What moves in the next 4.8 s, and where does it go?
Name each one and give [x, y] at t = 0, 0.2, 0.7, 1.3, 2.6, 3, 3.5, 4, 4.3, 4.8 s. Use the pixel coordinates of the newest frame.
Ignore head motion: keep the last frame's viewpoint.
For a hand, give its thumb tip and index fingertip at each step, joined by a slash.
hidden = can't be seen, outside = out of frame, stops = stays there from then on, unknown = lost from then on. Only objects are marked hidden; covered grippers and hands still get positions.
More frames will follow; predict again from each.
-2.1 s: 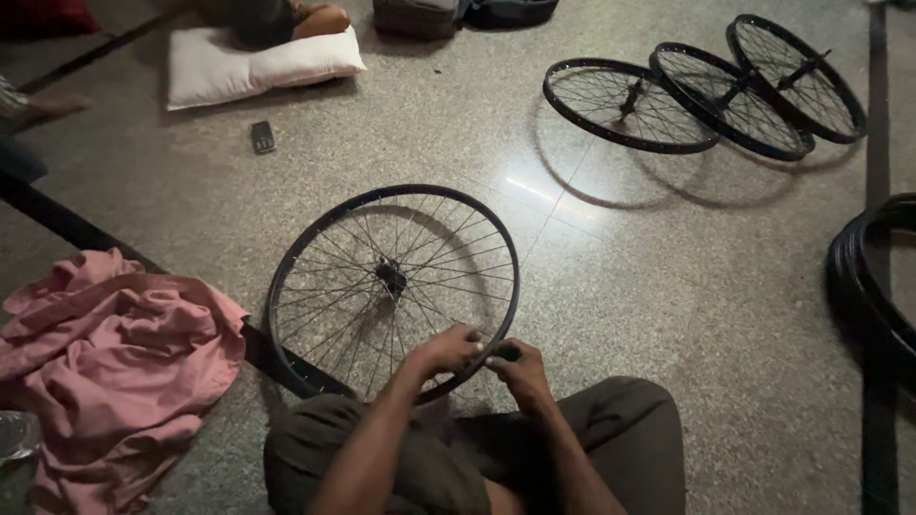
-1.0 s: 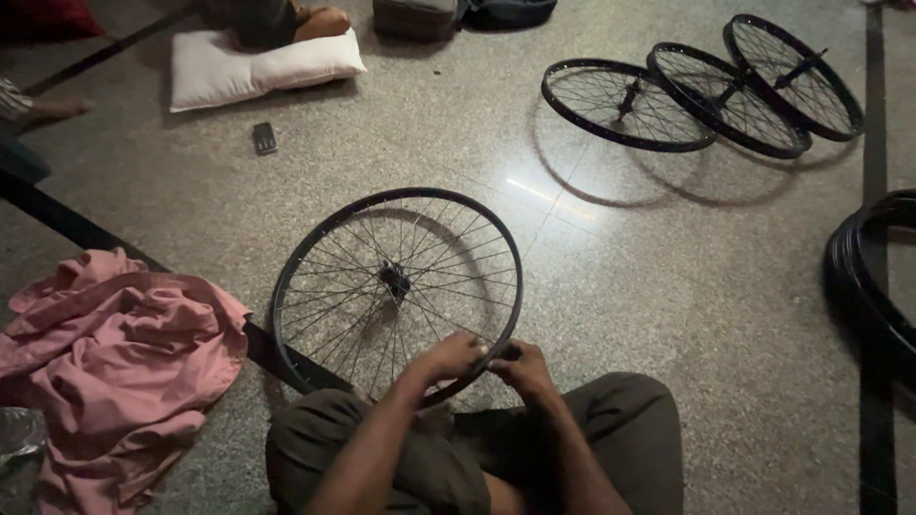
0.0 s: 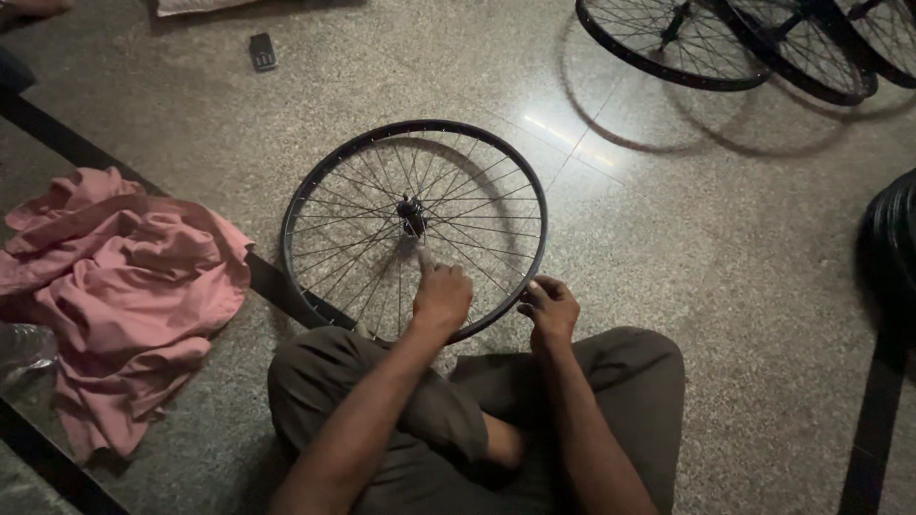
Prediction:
left hand: [461, 290]/[459, 289] [462, 300]/[463, 300] [486, 295]/[475, 290] [499, 293]/[494, 306] [494, 293]/[492, 304] [498, 300]/[495, 309] [497, 301]/[486, 307] [492, 297]/[483, 303] [498, 293]/[489, 301] [506, 291]/[494, 301]
right hand: [532, 283]/[535, 279] [535, 280]/[537, 277] [535, 278]/[537, 274] [525, 289]/[524, 283] [498, 312]/[503, 309] [500, 311]/[502, 307] [499, 314]/[500, 309] [501, 307]/[500, 304] [507, 307]/[506, 302] [510, 302]/[510, 298]

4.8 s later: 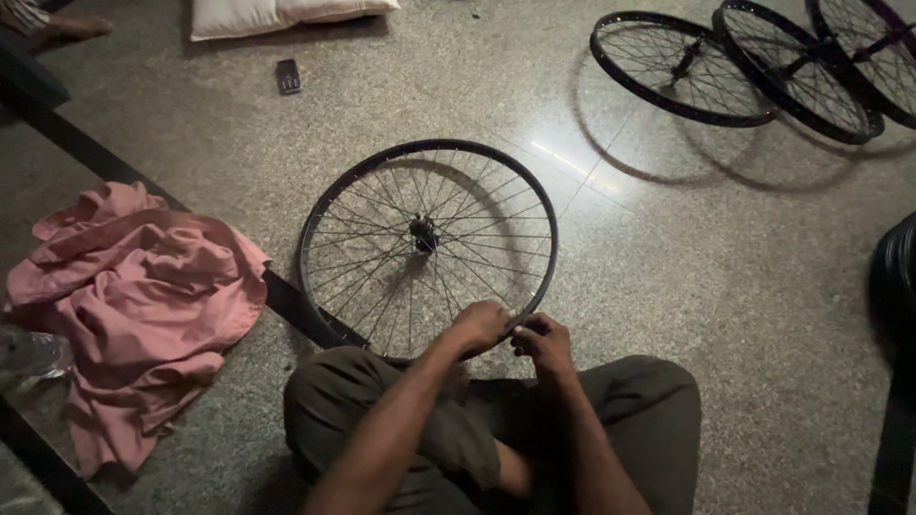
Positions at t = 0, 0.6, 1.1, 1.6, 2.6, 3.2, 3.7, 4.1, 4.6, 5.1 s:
black spoked bicycle wheel: [426, 248] [433, 250] [442, 258] [440, 220] [471, 260] [457, 256] [454, 260] [465, 238] [624, 174] [720, 171]
left hand: [514, 318]/[502, 327] [515, 328]/[512, 328] [324, 254]/[306, 241] [305, 236]/[303, 222] [301, 211]/[328, 219] [327, 242]/[327, 231] [321, 244]/[325, 236] [341, 231]/[344, 230] [531, 183]/[529, 176] [511, 243]/[508, 246]
right hand: [519, 328]/[518, 324] [538, 299]/[549, 295] [555, 264]/[560, 252] [568, 243]/[563, 244] [627, 237]/[613, 217] [593, 242]/[591, 235] [583, 250]/[585, 246] [591, 257]/[602, 255] [631, 262]/[639, 257] [610, 239]/[612, 235]

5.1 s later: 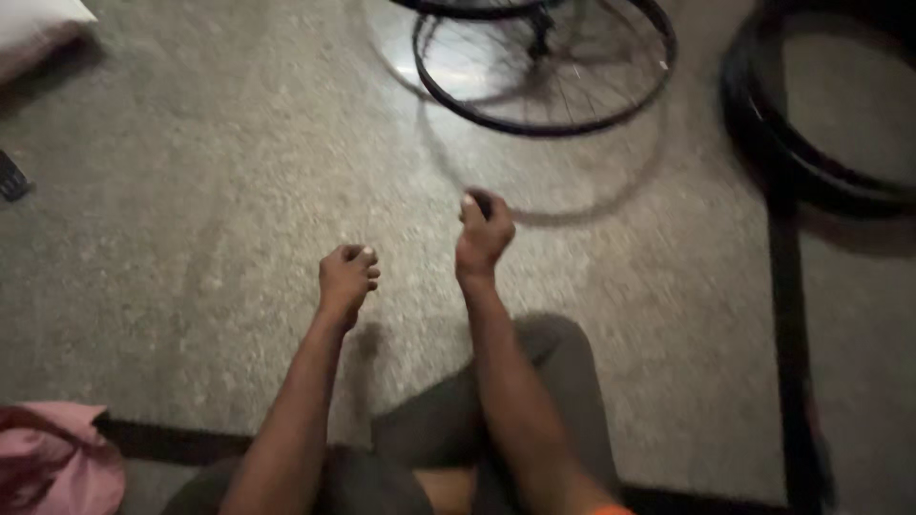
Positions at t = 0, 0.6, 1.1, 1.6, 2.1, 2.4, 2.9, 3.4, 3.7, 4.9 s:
knife with dark handle: hidden [788, 400] [788, 400] [788, 400] [710, 344] [618, 340] stops
clear plastic bag with red print: hidden outside outside outside [768, 352] [713, 348] [683, 316] [644, 269] [567, 217] [345, 338]
long plastic packet of spokes: hidden hidden hidden hidden outside outside outside outside [831, 291] [382, 258]
clear bag of silver hubs: hidden hidden hidden hidden outside outside outside [871, 420] [822, 356] [470, 267]
left hand: [370, 250]/[371, 252] [656, 348]/[654, 349] [661, 393]/[649, 384] [666, 395]/[651, 385] [677, 396]/[661, 388] [667, 371]/[653, 366] [691, 354]/[694, 319] [669, 290]/[663, 277] [581, 242]/[586, 228] [314, 317]/[300, 308]
right hand: [466, 199]/[468, 192] [708, 447]/[752, 432] [797, 491]/[801, 489] [888, 463]/outside [691, 365]/[747, 340] [899, 478]/outside outside [861, 381]/[900, 395] [801, 335]/[816, 332] [353, 309]/[367, 282]

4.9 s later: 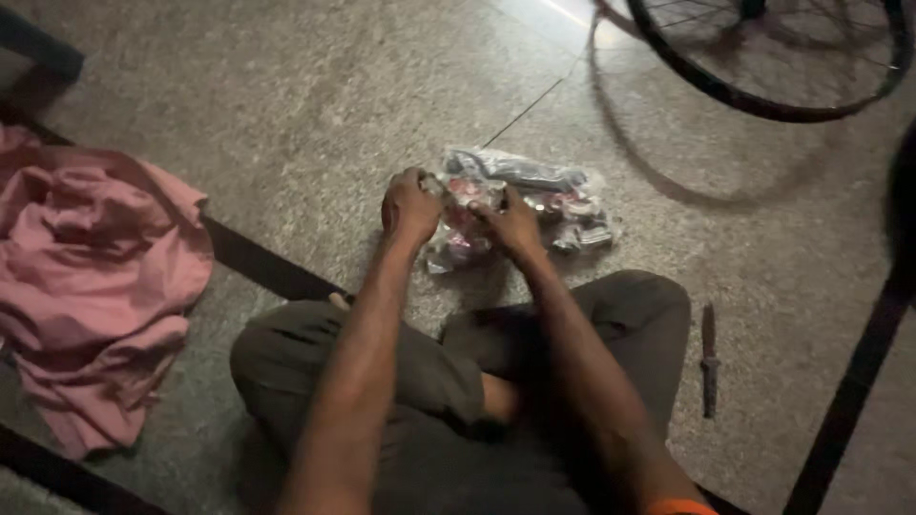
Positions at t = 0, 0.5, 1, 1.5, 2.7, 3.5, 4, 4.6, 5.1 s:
clear plastic bag with red print: [461, 226] [459, 239] [472, 250] [479, 244] [478, 186] [486, 197] [503, 217] [487, 249] [562, 221]
left hand: [438, 191]/[427, 176] [443, 175]/[442, 175] [473, 197]/[472, 194] [478, 208]/[473, 197] [506, 242]/[512, 216] [520, 226]/[517, 220] [516, 264]/[510, 258] [467, 210]/[464, 207] [492, 190]/[496, 196]
right hand: [478, 204]/[498, 187] [480, 212]/[477, 191] [488, 211]/[496, 192] [515, 187]/[508, 181] [520, 194]/[518, 188] [527, 184]/[525, 192] [549, 169]/[553, 172] [591, 163]/[578, 175] [588, 170]/[566, 185]

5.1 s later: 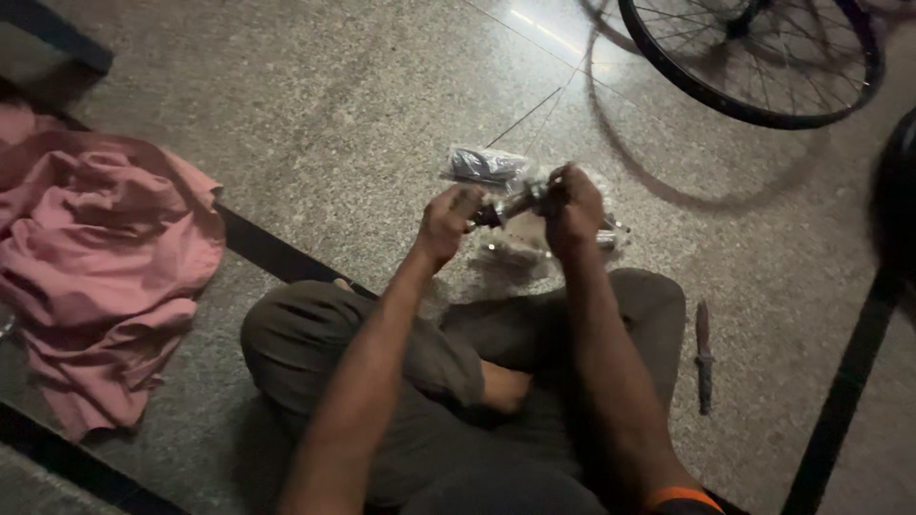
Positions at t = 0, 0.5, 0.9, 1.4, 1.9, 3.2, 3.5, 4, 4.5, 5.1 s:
black bicycle hub: [515, 203] [491, 174] [464, 170] [459, 178] [452, 194] [447, 191] [465, 207] [468, 189] stops
small clear plastic wrapper: hidden [491, 176] [475, 173] [468, 176] [461, 188] [457, 194] [476, 191] [475, 180] [484, 176] [501, 163]
left hand: [481, 192]/[485, 199] [483, 188]/[486, 188] [466, 171]/[469, 178] [446, 172]/[471, 164] [449, 157]/[456, 161] [439, 160]/[450, 170] [458, 164]/[467, 170] [453, 164]/[462, 163] [459, 167]/[476, 175] [476, 178]/[488, 169]
right hand: [572, 170]/[552, 186] [501, 186]/[490, 183] [505, 177]/[498, 182] [475, 183]/[474, 176] [499, 179]/[496, 181] [469, 201]/[475, 201] [495, 175]/[492, 187] [481, 189]/[481, 181] [492, 178]/[487, 181] [523, 150]/[516, 158]

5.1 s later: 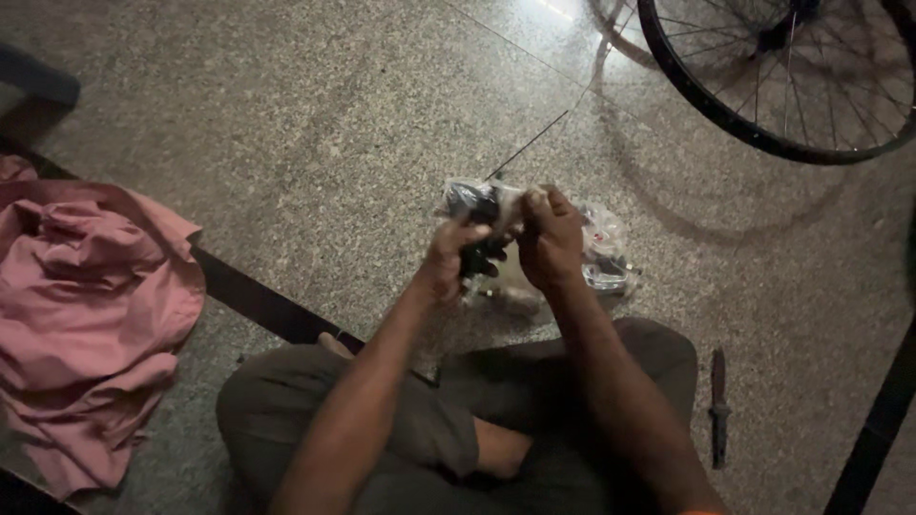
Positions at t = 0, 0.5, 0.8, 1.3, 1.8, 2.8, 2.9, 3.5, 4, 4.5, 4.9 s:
clear plastic bag with red print: [551, 250] [551, 250] [551, 250] [551, 250] [539, 269] [474, 221] [465, 216] [488, 213] [543, 220] hidden hidden
black bicycle hub: [472, 240] [474, 233] [467, 224] [477, 261] stops
dark metal bicycle hub: [504, 296] [504, 296] [504, 296] [504, 296] [536, 296] [486, 211] [482, 211] [467, 216] [540, 272] [485, 221] [516, 241]
small clear plastic wrapper: [511, 207] [644, 215] [781, 403] hidden hidden hidden hidden hidden hidden hidden hidden
left hand: [484, 226]/[497, 212] [496, 247]/[486, 214] [475, 239]/[469, 219] [472, 246]/[456, 231] [517, 289]/[518, 279] [488, 214]/[495, 213] [481, 215]/[491, 207] [476, 211]/[480, 200] [541, 293]/[540, 277] [484, 206]/[499, 205] [515, 241]/[525, 227]
right hand: [535, 194]/[527, 203] [692, 211]/[682, 218] [814, 429]/[832, 432] [639, 282]/[658, 257] [555, 227]/[557, 218] [506, 248]/[504, 253] [513, 245]/[513, 249] [548, 237]/[546, 245] [598, 226]/[592, 235] [852, 424]/[830, 422] [618, 274]/[615, 260]

